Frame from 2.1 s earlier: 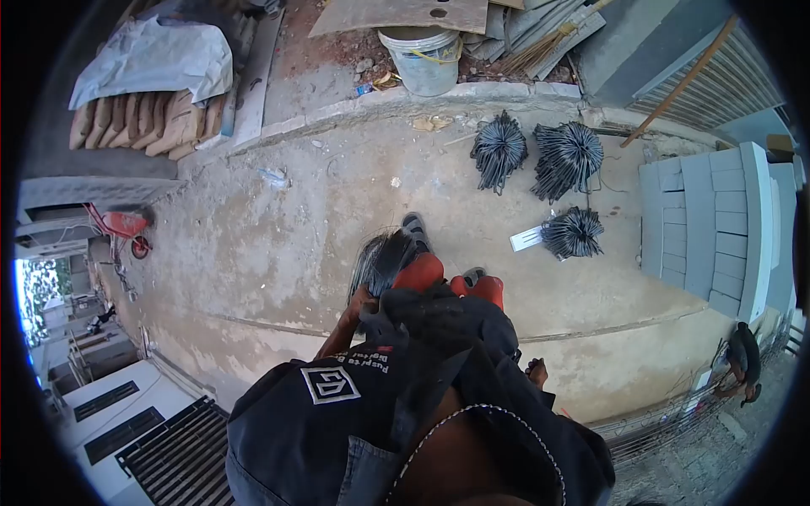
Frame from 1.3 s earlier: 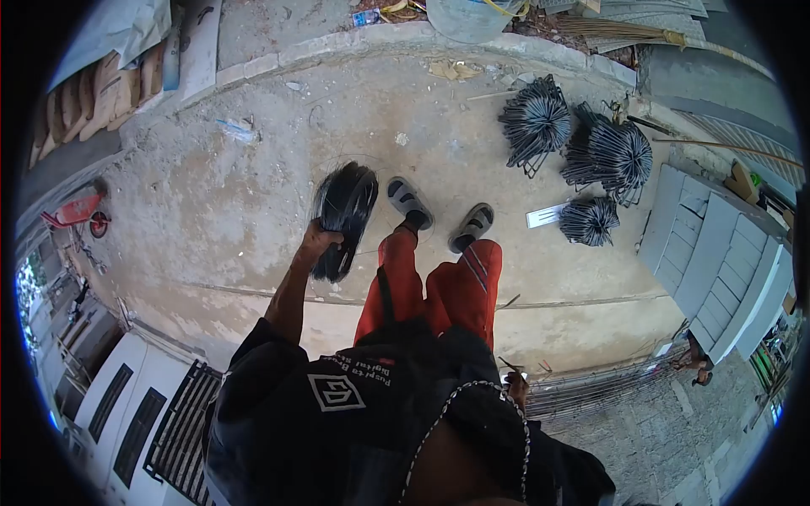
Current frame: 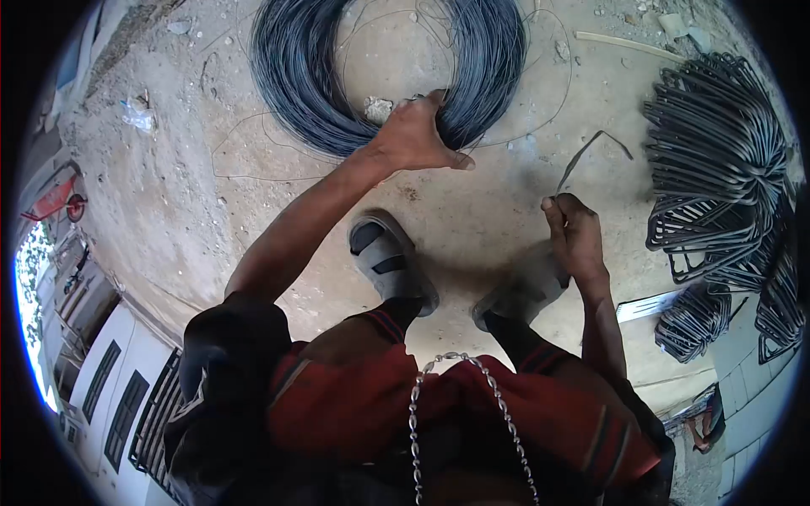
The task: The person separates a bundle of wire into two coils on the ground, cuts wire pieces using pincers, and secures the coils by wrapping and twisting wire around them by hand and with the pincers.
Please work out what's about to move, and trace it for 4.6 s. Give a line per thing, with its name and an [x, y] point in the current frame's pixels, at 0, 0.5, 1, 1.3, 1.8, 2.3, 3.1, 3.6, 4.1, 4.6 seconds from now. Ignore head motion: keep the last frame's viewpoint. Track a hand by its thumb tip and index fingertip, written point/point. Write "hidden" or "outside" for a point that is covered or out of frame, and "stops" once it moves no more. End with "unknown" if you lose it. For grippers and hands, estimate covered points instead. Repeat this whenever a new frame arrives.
large blue-black wire coil: [389, 53] [388, 68] [388, 68] [390, 69] [400, 72] [391, 55] [402, 56] stops
smaller blue-black wire coil: hidden hidden hidden hidden hidden hidden [386, 68] [377, 54] [339, 78] [268, 131]
thin gray strap: [595, 137] [558, 169] stops
left hand: [465, 164]/[438, 94] [394, 181]/[401, 134] [410, 160]/[403, 127] [406, 155]/[398, 125] [389, 146]/[366, 121] [420, 150]/[407, 104] [357, 96]/[416, 84] [308, 87]/[379, 55] [295, 107]/[350, 41] [294, 51]/[278, 75]
right hand: [549, 199]/[555, 208] [565, 201]/[581, 184] [513, 199]/[520, 182] [508, 185]/[514, 167] [502, 169]/[507, 152] [483, 146]/[500, 121] [497, 126]/[489, 120] [496, 138]/[524, 109] [449, 134]/[434, 124] [441, 146]/[434, 135]

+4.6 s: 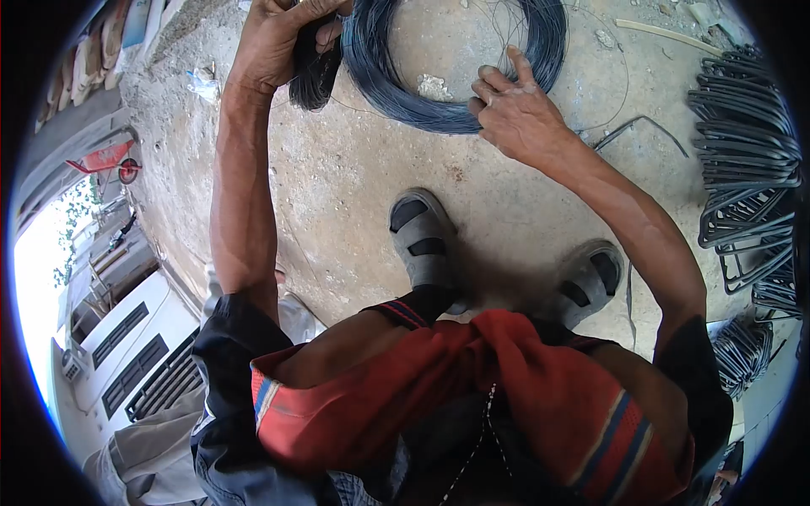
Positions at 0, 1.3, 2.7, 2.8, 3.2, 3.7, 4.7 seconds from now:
smaller blue-black wire coil: [316, 44] [313, 43] [254, 124] [250, 127] [251, 138] [234, 174] [223, 195]
left hand: outside/[331, 1] outside [222, 131]/[256, 98] [229, 123]/[250, 101] [226, 136]/[250, 112] [169, 187]/[175, 178] [171, 216]/[175, 204]
right hand: [487, 112]/[480, 102] [354, 73]/[388, 50] [298, 175]/[265, 127] [300, 180]/[264, 121] [282, 189]/[276, 121] [329, 204]/[285, 165] [382, 11]/outside

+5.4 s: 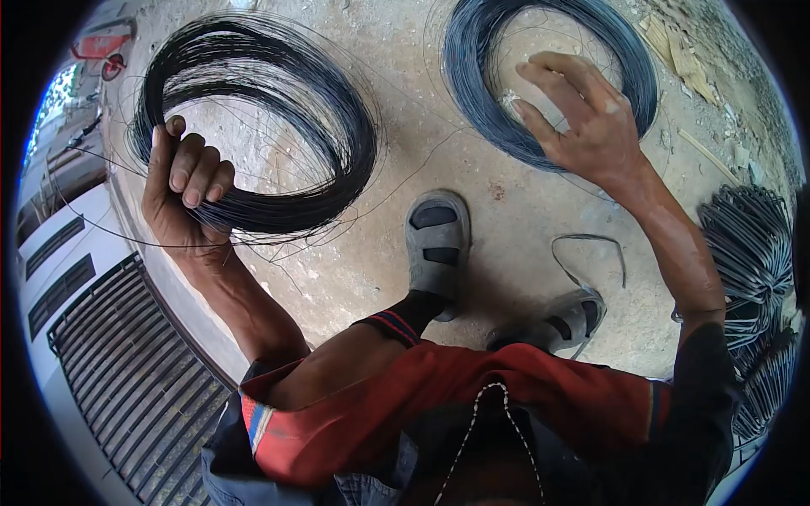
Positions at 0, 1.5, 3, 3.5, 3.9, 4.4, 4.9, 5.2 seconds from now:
smaller blue-black wire coil: [257, 126] [346, 135] [350, 138] [357, 129] [345, 131] [311, 142] [298, 145] [288, 141]
left hand: [156, 135]/[175, 120] [274, 108]/[286, 112] [309, 129]/[327, 113] [319, 124]/[336, 116] [292, 122]/[316, 110] [227, 131]/[254, 117] [207, 145]/[233, 125] [196, 146]/[224, 123]
right hand: [531, 103]/[529, 62] [455, 189]/[456, 121] [487, 118]/[486, 116] [502, 13]/[512, 18] outside/[598, 12] [546, 59]/[556, 60] [466, 140]/[457, 124] [460, 159]/[460, 154]

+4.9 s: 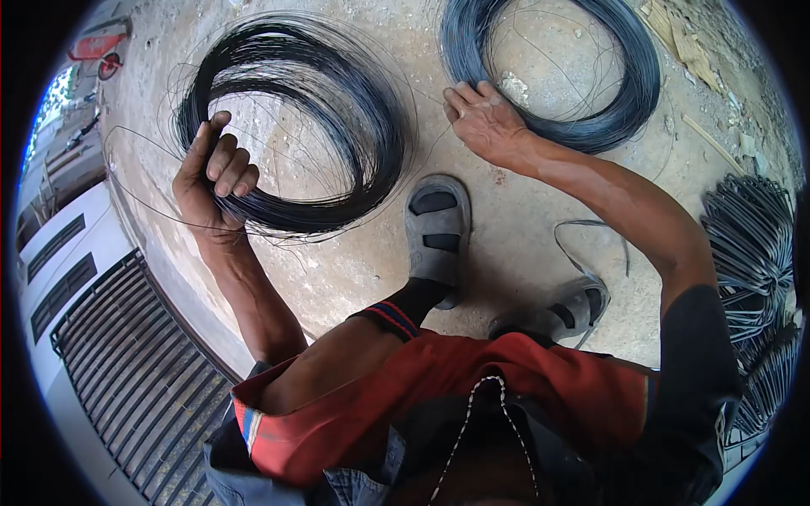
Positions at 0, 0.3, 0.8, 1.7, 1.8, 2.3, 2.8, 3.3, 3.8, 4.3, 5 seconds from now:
smaller blue-black wire coil: [291, 128] [281, 123] [271, 122] [258, 140] [251, 147] [236, 171] [265, 139] [360, 106] [356, 121] [356, 117] [347, 111]
left hand: [199, 132]/[225, 110] [187, 132]/[215, 108] [170, 137]/[198, 112] [156, 172]/[178, 114] [148, 181]/[169, 118] [129, 241]/[148, 150] [201, 222]/[230, 159] [298, 226]/[308, 194] [320, 191]/[336, 179] [320, 180]/[332, 169] [292, 182]/[315, 150]
right hand: [465, 123]/[456, 107] [460, 143]/[460, 138] [453, 239]/[455, 234] [467, 167]/[467, 149] [449, 175]/[448, 155] [418, 196]/[412, 181] [412, 98]/[420, 113] [389, 20]/[386, 25] [381, 12]/[389, 12] outside [537, 241]/[535, 235]

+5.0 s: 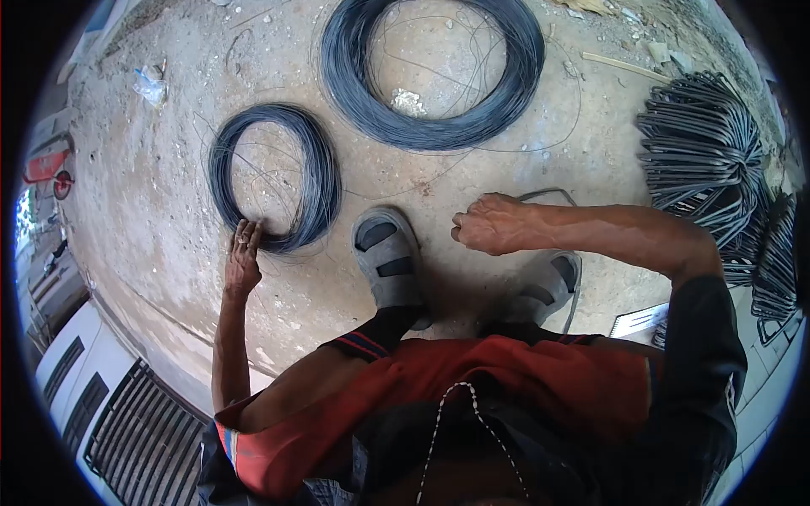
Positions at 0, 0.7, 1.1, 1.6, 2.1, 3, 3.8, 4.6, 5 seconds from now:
left hand: [249, 257]/[258, 222] [427, 265]/[430, 254] [430, 265]/[428, 258] [425, 258]/[426, 247] [421, 198]/[424, 186] [419, 245]/[408, 232] [339, 401]/[334, 395] outside outside
right hand: [477, 234]/[473, 229] [511, 244]/[507, 242] [514, 236]/[515, 228] [505, 236]/[511, 228] [453, 190]/[445, 181] [472, 248]/[459, 238] outside outside outside

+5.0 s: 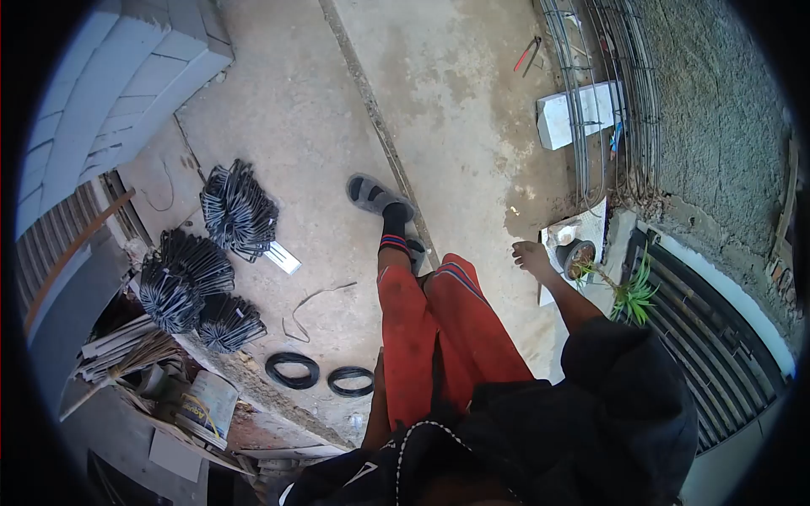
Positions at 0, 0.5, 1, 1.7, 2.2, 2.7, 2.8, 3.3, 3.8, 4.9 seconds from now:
red-handled steel pincers: [528, 56] [528, 56] [529, 58] [445, 88] [358, 290] [316, 328] [306, 332] [294, 366] [309, 357] [313, 349]
left hand: [380, 345]/[396, 343] [413, 217]/[425, 223] [454, 169]/[462, 178] [388, 189]/[396, 185] [452, 327]/[460, 315] [442, 373]/[451, 360] [426, 381]/[435, 368] [374, 408]/[376, 399] [324, 384]/[325, 383] [328, 362]/[327, 363]
right hand: [515, 245]/[512, 248] [539, 115]/[537, 116] [518, 67]/[530, 75] [457, 100]/[466, 104] [368, 295]/[366, 293] [322, 331]/[323, 324] [313, 335]/[314, 327] [291, 369]/[288, 363] [304, 359]/[300, 357] [306, 351]/[304, 355]

